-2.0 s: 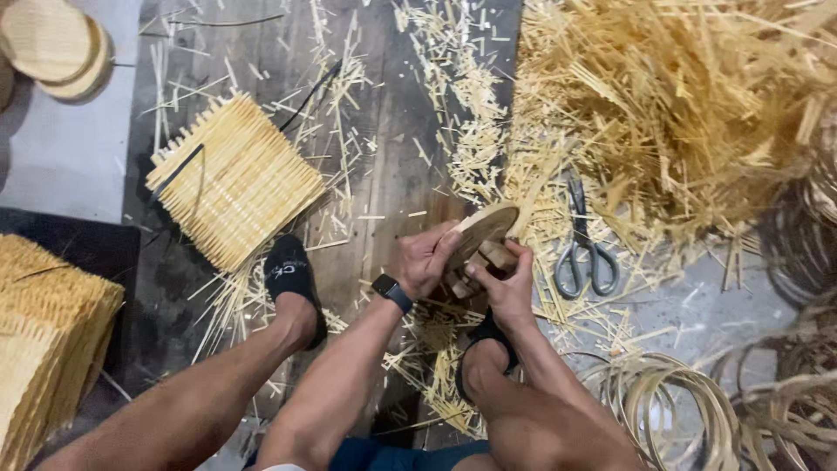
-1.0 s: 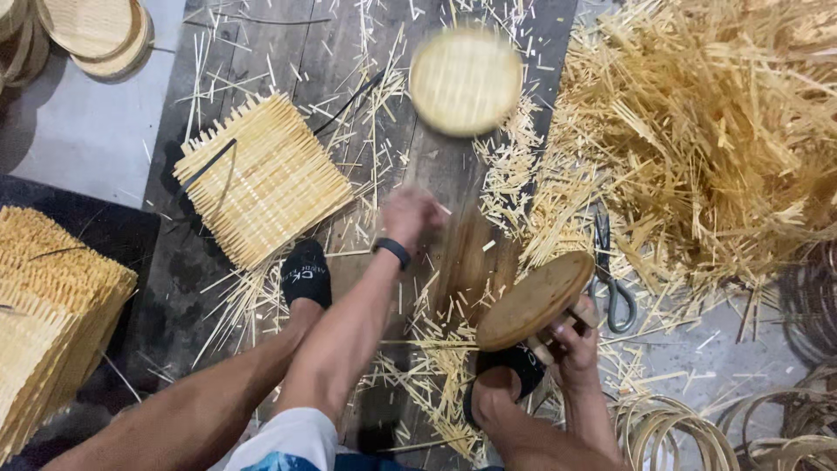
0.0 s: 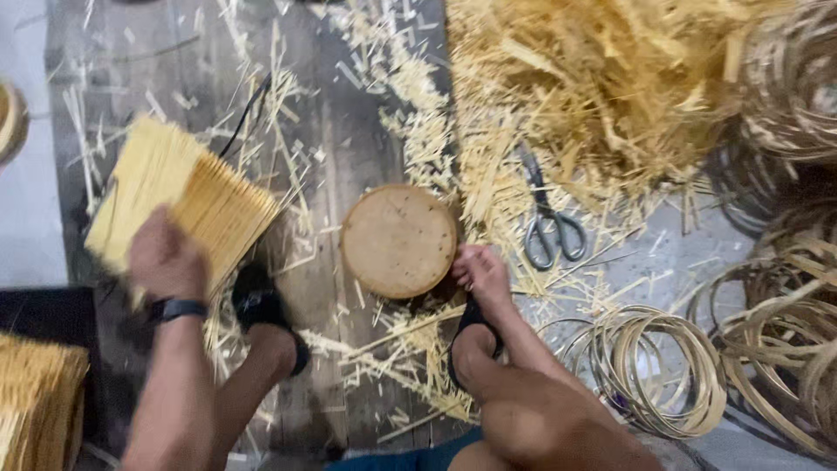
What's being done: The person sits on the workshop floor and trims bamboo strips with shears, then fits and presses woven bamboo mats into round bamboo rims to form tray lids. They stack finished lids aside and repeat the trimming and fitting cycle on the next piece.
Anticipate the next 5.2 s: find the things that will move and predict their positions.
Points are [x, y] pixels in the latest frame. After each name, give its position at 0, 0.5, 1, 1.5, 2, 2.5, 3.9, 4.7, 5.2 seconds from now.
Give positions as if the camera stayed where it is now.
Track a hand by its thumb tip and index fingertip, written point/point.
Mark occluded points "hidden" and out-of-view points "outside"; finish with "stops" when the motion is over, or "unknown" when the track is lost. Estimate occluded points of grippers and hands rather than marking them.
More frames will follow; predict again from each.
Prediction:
woven bamboo mat: [144, 196] [400, 231] [399, 226] stops
small stack of woven mats: [209, 216] [209, 216] [209, 216] [209, 216] [209, 216] [209, 216] [175, 192] [194, 180] [103, 227]
black tie strap: [121, 212] [121, 212] [121, 212] [121, 212] [121, 212] [121, 212] [121, 212] [80, 255] outside
bundle of thin bamboo hoops: [647, 370] [647, 370] [647, 370] [662, 386] [621, 374] [678, 289] [599, 229] hidden hidden
left hand: [171, 225]/[169, 207] [378, 265]/[360, 243] [337, 244]/[328, 237] [286, 229]/[259, 222] [304, 236]/[285, 226] [289, 235]/[277, 227] [148, 241]/[124, 265] [161, 242]/[161, 252] [88, 270]/[81, 287]
right hand: [467, 250]/[458, 250] [452, 240]/[456, 232] [547, 278]/[578, 269] [545, 368]/[614, 348] [547, 319]/[588, 303] [594, 279]/[624, 268] [598, 219]/[615, 194] [35, 286]/[65, 278] outside

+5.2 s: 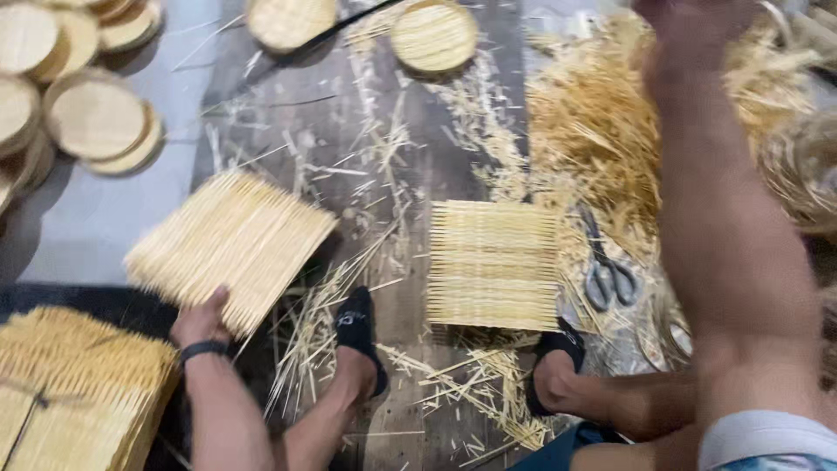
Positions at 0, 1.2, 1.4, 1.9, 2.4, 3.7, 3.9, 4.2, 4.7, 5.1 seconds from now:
black tie strap: [343, 26] hidden hidden [794, 76] [794, 76] hidden hidden hidden hidden hidden
thin bamboo rim hoop: hidden [687, 384] [689, 386] [708, 298] [605, 353] [493, 253] [490, 263] stops
left hand: [227, 281]/[205, 299] [415, 269]/[397, 248] [419, 273]/[402, 250] [571, 274]/[574, 229] [543, 212]/[545, 278] [441, 234]/[437, 232] [441, 253]/[434, 248] [435, 256]/[429, 254] [437, 256]/[431, 255] [443, 257]/[433, 252]
right hand: outside [652, 393]/[658, 384] [663, 350]/[671, 359] [728, 314]/[722, 307] [568, 281]/[576, 281] [550, 248]/[550, 246] [541, 260]/[545, 256] [541, 267]/[542, 263] [537, 259]/[539, 254] [537, 256]/[542, 253]

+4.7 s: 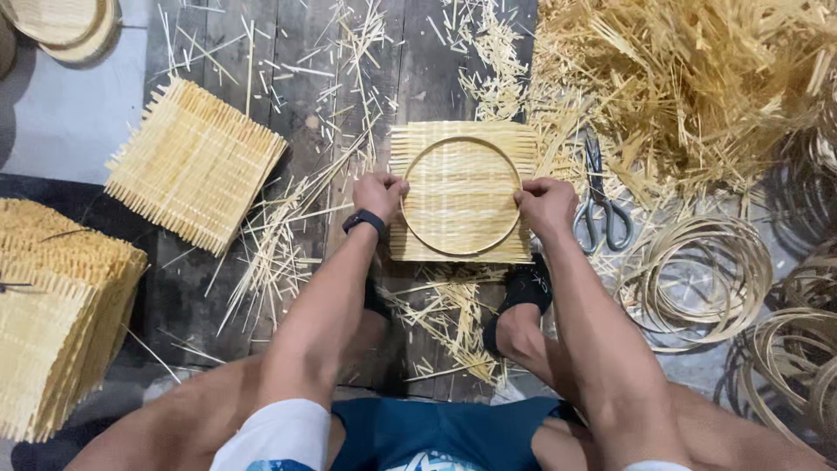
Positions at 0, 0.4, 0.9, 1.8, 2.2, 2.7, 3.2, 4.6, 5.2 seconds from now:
round wooden mold with handle: hidden hidden hidden hidden hidden hidden [480, 165] [467, 201] [471, 207]
woven bamboo mat: [462, 192] [462, 192] [462, 192] [479, 191] [464, 207] [465, 207] [483, 184] [467, 196] [470, 204]
large metal shears: [598, 196] [598, 196] [598, 196] [598, 196] [598, 196] [598, 196] [598, 196] [547, 223] [526, 207]
left hand: [407, 181]/[401, 180] [412, 183]/[402, 176] [414, 190]/[409, 188] [459, 146]/[461, 142] [461, 146]/[451, 159] [470, 140]/[450, 154] [467, 206]/[461, 197] [476, 228]/[488, 180] [478, 227]/[465, 169]
right hand: [518, 193]/[523, 187] [519, 190]/[526, 187] [514, 193]/[522, 187] [438, 239]/[442, 204] [480, 151]/[478, 154] [490, 146]/[488, 173] [638, 220]/[654, 224] [529, 234]/[555, 241] [541, 232]/[564, 226]

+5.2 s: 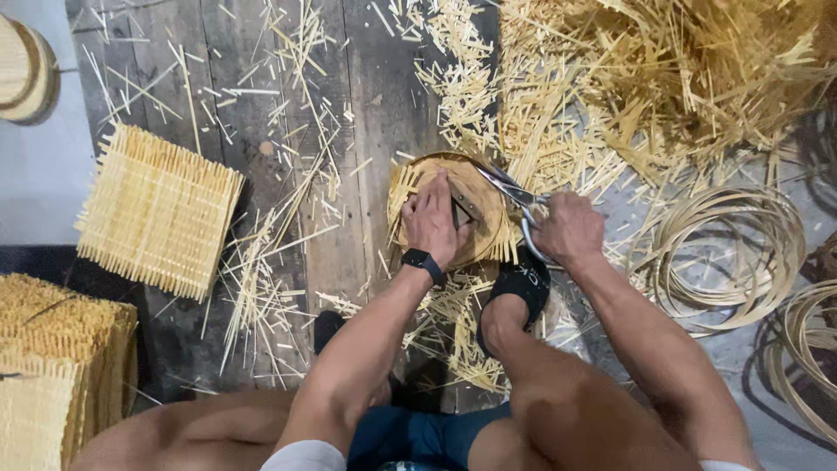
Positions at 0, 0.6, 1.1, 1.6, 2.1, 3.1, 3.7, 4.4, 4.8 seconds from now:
round wooden mold with handle: [454, 209] [450, 216] [455, 218] [450, 222] [448, 218] [433, 217] [443, 219] [434, 227] [437, 233]
woven bamboo mat: [450, 209] [445, 214] [452, 216] [446, 220] [445, 217] [433, 215] [443, 219] [434, 227] [436, 230]
thin bamboo rim hoop: [451, 209] [446, 214] [453, 218] [447, 222] [447, 218] [433, 217] [443, 219] [434, 227] [436, 230]
large metal shears: [518, 196] [522, 188] [516, 182] [517, 187] [511, 183] [518, 189] [502, 186] [504, 193] [583, 168]
left hand: [465, 229]/[440, 169] [443, 234]/[463, 178] [474, 252]/[433, 178] [445, 265]/[453, 182] [479, 241]/[438, 180] [453, 263]/[462, 199] [460, 254]/[473, 216] [457, 268]/[450, 262] [453, 200]/[442, 196]
right hand: [538, 221]/[564, 211] [538, 208]/[559, 193] [540, 202]/[558, 185] [532, 202]/[551, 181] [526, 199]/[551, 174] [527, 197]/[540, 186] [529, 199]/[552, 185] [517, 209]/[547, 184] [565, 196]/[612, 184]

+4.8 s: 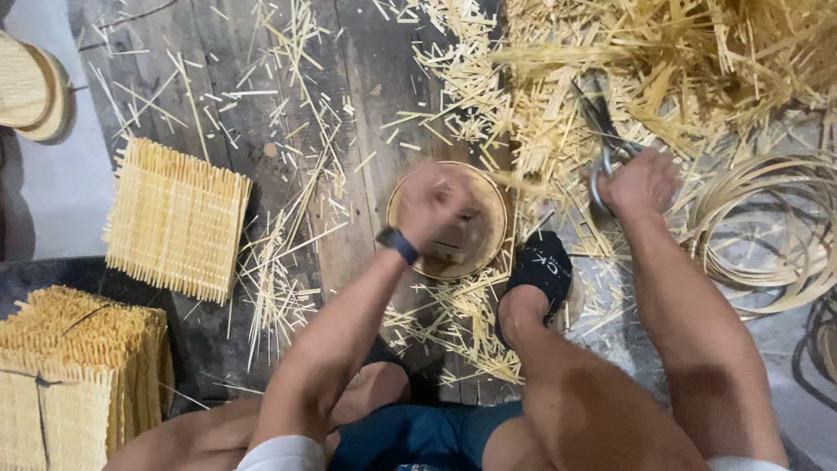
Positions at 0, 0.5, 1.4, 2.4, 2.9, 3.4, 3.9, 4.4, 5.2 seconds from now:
round wooden mold with handle: [449, 222] [464, 232] [456, 227] [444, 201] [470, 184] [525, 193] [551, 210] [451, 173] [421, 196]
woven bamboo mat: [447, 220] [464, 227] [457, 226] [445, 196] [466, 151] [401, 174] [219, 29] [216, 41] [216, 41]
thin bamboo rim hoop: [447, 220] [464, 227] [457, 226] [445, 196] [467, 154] [401, 174] [219, 29] [216, 41] [216, 41]
left hand: [463, 186]/[452, 183] [474, 174]/[462, 164] [414, 194]/[408, 191] [417, 228]/[414, 211] [429, 164]/[435, 153] [475, 199]/[435, 161] [286, 107]/[276, 81] [274, 145]/[218, 108] [340, 223]/[337, 194]
right hand: [589, 173]/[642, 155] [505, 214]/[511, 217] [521, 217]/[523, 221] [493, 230]/[533, 186] [490, 216]/[534, 164] [582, 218]/[583, 174] [611, 235]/[614, 198] [526, 184]/[506, 167] [553, 161]/[531, 160]

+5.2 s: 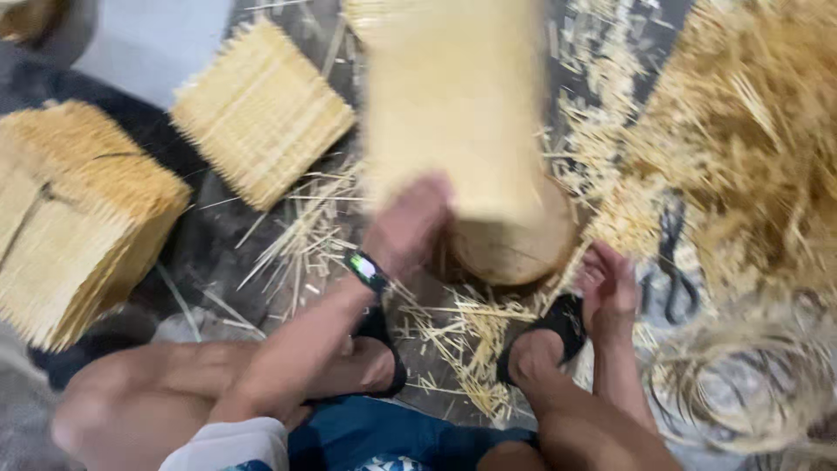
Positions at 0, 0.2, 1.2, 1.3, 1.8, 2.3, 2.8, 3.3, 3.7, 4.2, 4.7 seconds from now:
woven bamboo mat: [452, 111] [523, 217] [522, 244] stops
thin bamboo rim hoop: hidden hidden hidden hidden [784, 444] outside [621, 217] [549, 270] [520, 220] [510, 229] [515, 225]
left hand: [427, 217]/[442, 193] [483, 299]/[508, 279] [410, 214]/[392, 183] [397, 198]/[372, 166] [424, 195]/[404, 157] [833, 285]/[682, 369] [466, 143]/[501, 165] [503, 165]/[487, 195] [464, 188]/[462, 178] [451, 204]/[448, 200] [459, 201]/[457, 194]
right hand: [617, 259]/[594, 247] [574, 258]/[586, 250] [718, 421]/[735, 431] [729, 431]/[734, 433] [765, 435]/[774, 433] [730, 386]/[741, 389] outside/[768, 269] [681, 241]/[643, 270] [587, 236]/[594, 230] [575, 242]/[581, 238] [578, 233]/[585, 229]

